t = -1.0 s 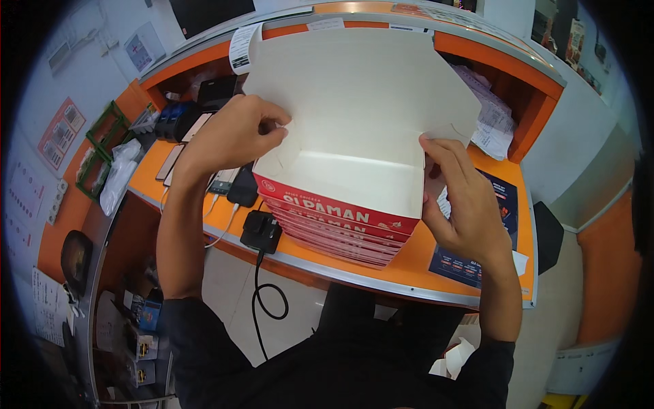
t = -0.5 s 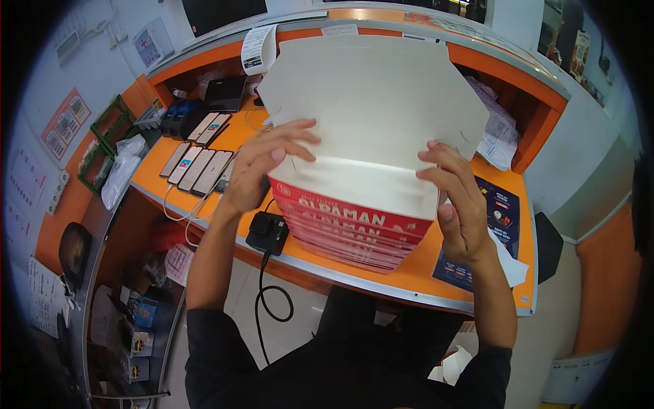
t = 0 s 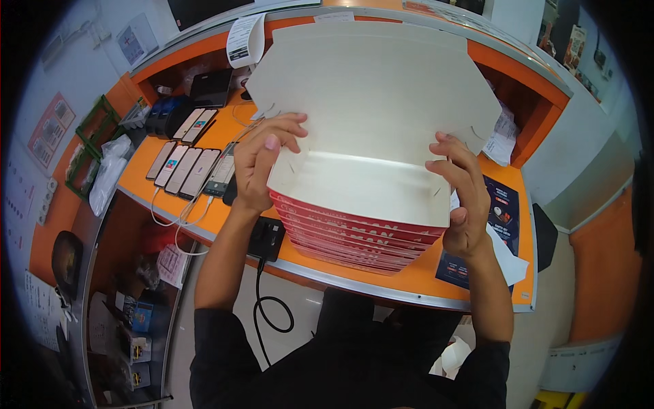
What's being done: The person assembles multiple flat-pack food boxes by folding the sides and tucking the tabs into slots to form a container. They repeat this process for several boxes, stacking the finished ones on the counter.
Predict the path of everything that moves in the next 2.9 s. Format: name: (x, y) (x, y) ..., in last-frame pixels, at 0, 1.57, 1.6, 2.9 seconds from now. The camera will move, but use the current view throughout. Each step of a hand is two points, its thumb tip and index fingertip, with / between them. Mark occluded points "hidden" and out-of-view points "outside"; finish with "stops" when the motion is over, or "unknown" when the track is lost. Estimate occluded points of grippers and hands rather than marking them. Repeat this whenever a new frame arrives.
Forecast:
red and white food box: (366, 155) hidden hidden (333, 126)
red and white food box: hidden (484, 345) (483, 344) (591, 324)
left hand: (273, 139)/(294, 152) (512, 299)/(511, 287) (510, 302)/(510, 293) (545, 354)/(555, 347)
right hand: (456, 216)/(429, 170) (462, 350)/(472, 354) (464, 352)/(476, 357) (554, 340)/(558, 335)

